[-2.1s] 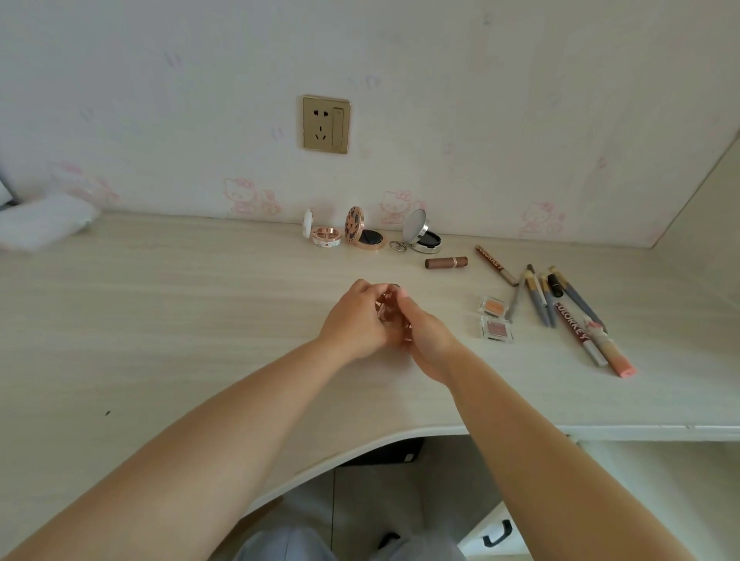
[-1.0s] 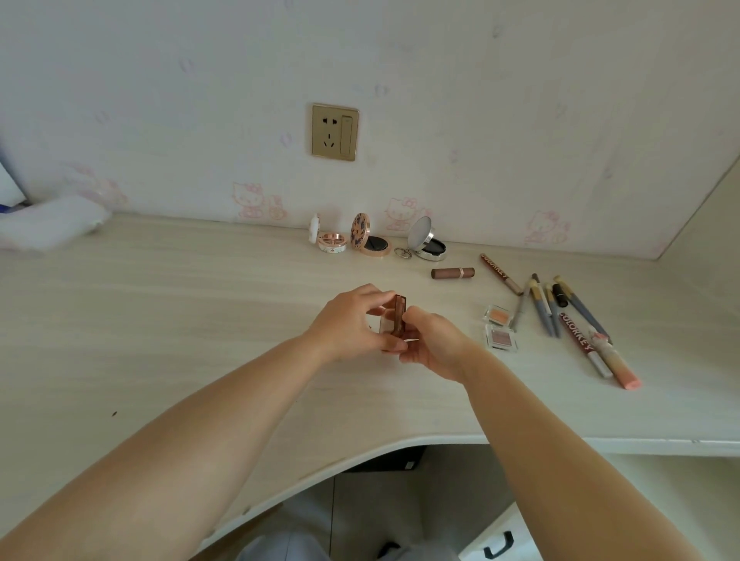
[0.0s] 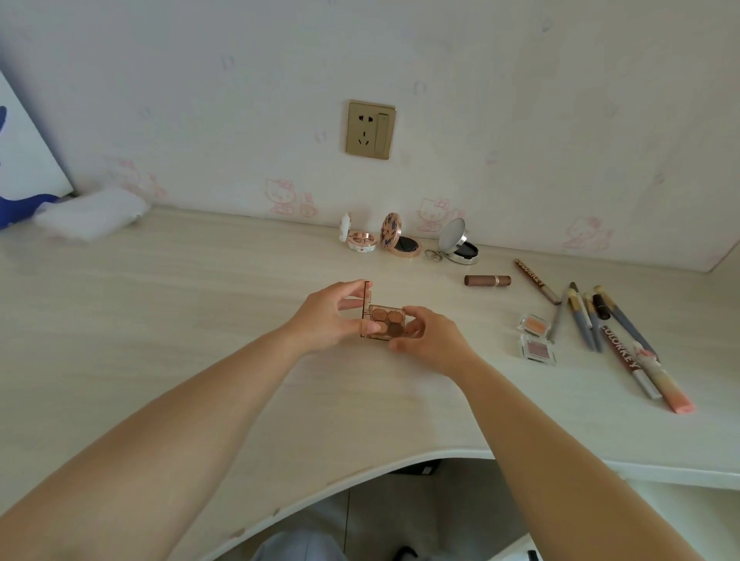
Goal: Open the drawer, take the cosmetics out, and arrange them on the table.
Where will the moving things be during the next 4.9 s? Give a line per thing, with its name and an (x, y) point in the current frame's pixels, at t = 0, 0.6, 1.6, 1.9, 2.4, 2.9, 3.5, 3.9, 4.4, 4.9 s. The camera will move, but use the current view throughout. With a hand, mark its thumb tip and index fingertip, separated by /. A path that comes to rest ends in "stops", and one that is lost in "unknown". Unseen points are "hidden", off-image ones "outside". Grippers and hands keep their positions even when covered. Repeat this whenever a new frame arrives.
brown eyeshadow palette: (385, 323) (349, 296) (362, 263) stops
mauve eyeshadow in clear square case: (538, 348) (538, 348) (538, 348) (538, 348) (538, 348) (531, 345) (462, 308) (440, 305) (442, 313) (444, 317)
left hand: (379, 328)/(373, 281) (341, 301)/(335, 265) (351, 265)/(342, 247) (342, 275)/(327, 268) (486, 347)/(477, 317) (539, 355)/(537, 328) (474, 313)/(462, 294) (446, 317)/(447, 288) (455, 330)/(453, 297) (451, 333)/(456, 296)
right hand: (389, 339)/(402, 302) (350, 302)/(367, 282) (364, 269)/(383, 252) (386, 287)/(391, 273) (501, 338)/(485, 324) (548, 360)/(557, 338) (476, 309)/(463, 305) (446, 309)/(437, 299) (445, 320)/(437, 312) (449, 332)/(432, 316)

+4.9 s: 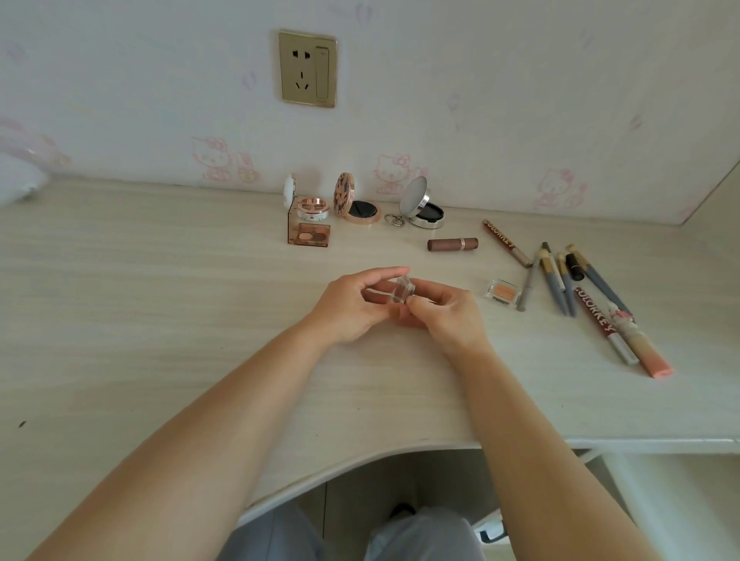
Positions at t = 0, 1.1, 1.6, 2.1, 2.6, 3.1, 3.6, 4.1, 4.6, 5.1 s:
mauve eyeshadow in clear square case: (401, 289) (382, 276) (373, 257) (366, 237) stops
orange eyeshadow in clear square case: (503, 293) (503, 293) (503, 293) (503, 293) (503, 293) (503, 293) (506, 293) (435, 279) (363, 264) (372, 275)
left hand: (410, 308)/(413, 265) (375, 249)/(375, 252) (356, 256)/(354, 247) (352, 241)/(349, 240) (351, 252)/(347, 249) (486, 304)/(481, 274) (519, 307)/(509, 274) (440, 295)/(448, 256) (378, 281)/(356, 258) (381, 293)/(376, 249)
right hand: (407, 307)/(386, 290) (383, 285)/(392, 263) (374, 260)/(385, 242) (367, 240)/(377, 225) (384, 261)/(388, 234) (503, 315)/(498, 304) (546, 314)/(547, 300) (443, 271)/(434, 287) (368, 268)/(361, 262) (378, 277)/(371, 277)

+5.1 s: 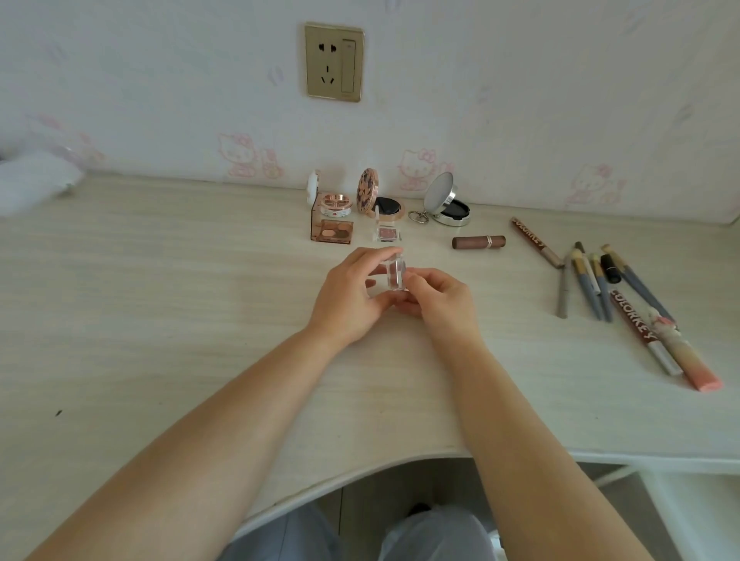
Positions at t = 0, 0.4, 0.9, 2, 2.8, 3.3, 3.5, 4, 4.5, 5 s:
orange eyeshadow in clear square case: (395, 274) (398, 279) (408, 273) (420, 253) (451, 238) (457, 237) stops
brown lipstick tube: (479, 242) (479, 242) (479, 242) (479, 242) (479, 242) (479, 242) (495, 241) (432, 265) (332, 270) (321, 273)
left hand: (404, 292)/(401, 247) (400, 297)/(404, 258) (404, 292)/(394, 251) (422, 257)/(416, 224) (451, 234)/(451, 214) (463, 233)/(448, 209) (461, 233)/(444, 206) (436, 271)/(436, 250) (334, 266)/(344, 265) (325, 267)/(339, 277)
right hand: (402, 276)/(394, 276) (407, 284)/(385, 273) (426, 276)/(398, 277) (417, 256)/(420, 233) (456, 240)/(458, 227) (477, 244)/(483, 214) (493, 248)/(497, 225) (442, 272)/(437, 260) (347, 284)/(340, 310) (337, 286)/(328, 310)

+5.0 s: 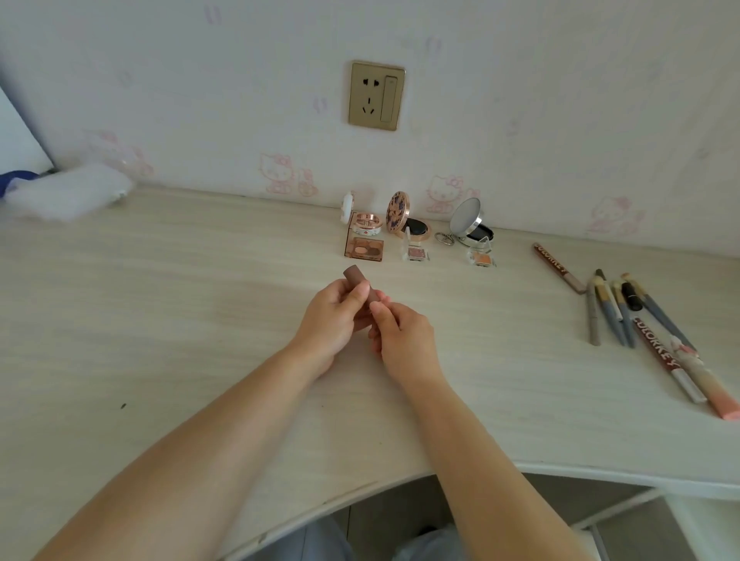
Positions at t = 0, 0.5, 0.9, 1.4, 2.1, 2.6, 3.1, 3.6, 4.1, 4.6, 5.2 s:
brown lipstick tube: (363, 288) (360, 289) (349, 283) (352, 278) stops
slim brown lip gloss with gold cap: (558, 267) (558, 267) (558, 267) (558, 267) (558, 267) (558, 267) (558, 267) (558, 267) (556, 265) (516, 281) (440, 320)
left hand: (365, 282)/(377, 292) (357, 269)/(359, 276) (359, 263)/(357, 272) (361, 266)/(351, 262) (357, 259)/(343, 255) (359, 260)/(345, 258) (408, 251)/(412, 245) (522, 289)/(526, 281) (522, 281)/(522, 274) (523, 285)/(505, 279) (447, 326)/(429, 319)
right hand: (376, 301)/(367, 323) (366, 306)/(364, 311) (340, 297)/(352, 316) (349, 283)/(368, 295) (349, 297)/(364, 309) (349, 293)/(364, 303) (445, 299)/(442, 300) (568, 300)/(565, 286) (573, 272)/(588, 284) (556, 279)/(555, 306) (471, 305)/(459, 327)

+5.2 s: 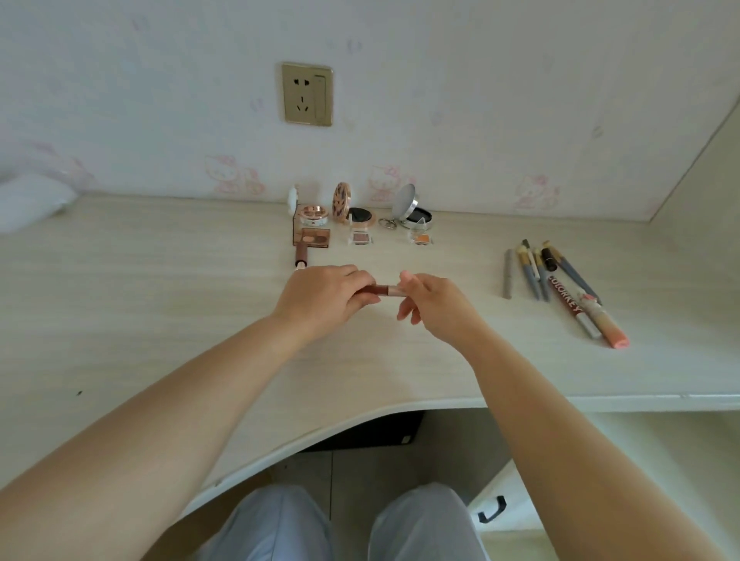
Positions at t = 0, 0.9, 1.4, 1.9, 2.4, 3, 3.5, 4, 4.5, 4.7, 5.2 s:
slim brown lip gloss with gold cap: (375, 289) (375, 298) (372, 295) (376, 293) (353, 276) (347, 274) stops
red Colorkey lip gloss with silver cap: (573, 307) (573, 307) (573, 307) (573, 307) (573, 307) (573, 307) (573, 307) (573, 307) (577, 302) (580, 283) (402, 304)
left hand: (378, 292)/(366, 289) (380, 293)/(375, 278) (382, 302)/(368, 278) (374, 301)/(368, 300) (363, 268)/(360, 280) (352, 271)/(340, 277) (364, 261)/(335, 247) (499, 297)/(493, 289) (538, 307)/(537, 301) (542, 307)/(551, 281) (403, 303)/(390, 296)
right hand: (399, 272)/(392, 293) (408, 277)/(402, 298) (414, 275)/(404, 293) (410, 245)/(400, 261) (365, 287)/(366, 308) (405, 279)/(406, 291) (408, 279)/(405, 289) (558, 294)/(550, 303) (592, 308)/(604, 314) (591, 299)/(596, 311) (422, 289)/(416, 315)

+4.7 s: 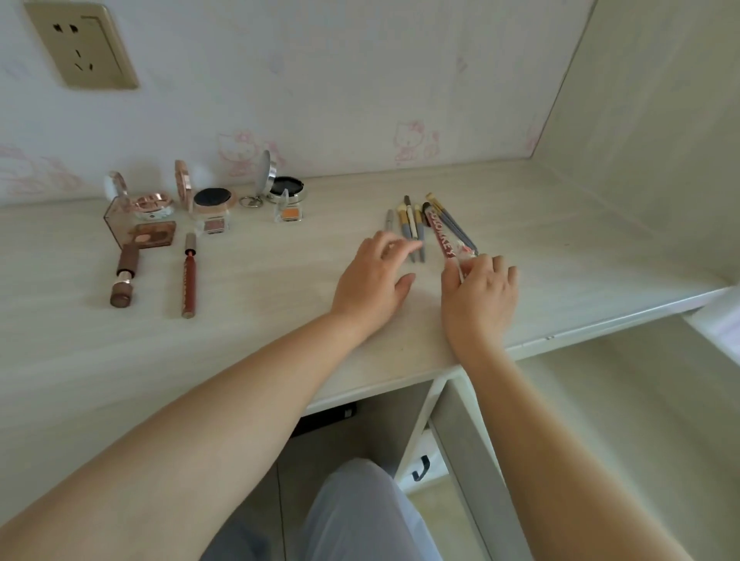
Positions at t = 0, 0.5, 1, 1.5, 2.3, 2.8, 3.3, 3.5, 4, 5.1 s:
red Colorkey lip gloss with silver cap: (444, 239) (206, 317) (133, 339) (134, 338) (136, 322) (141, 320) (134, 316) (140, 316) (162, 313) (227, 262)
left hand: (410, 273)/(417, 242) (235, 306)/(228, 298) (180, 319)/(184, 316) (189, 325)/(189, 309) (168, 313)/(153, 297) (166, 309)/(148, 303) (139, 292)/(133, 311) (148, 295)/(140, 311) (179, 313)/(183, 300) (251, 273)/(239, 283)
right hand: (456, 255)/(466, 266) (262, 283)/(262, 314) (229, 301)/(220, 309) (217, 306)/(217, 309) (243, 289)/(234, 298) (246, 288)/(237, 295) (263, 282)/(247, 285) (262, 282)/(248, 284) (278, 275)/(262, 271) (297, 267)/(296, 257)

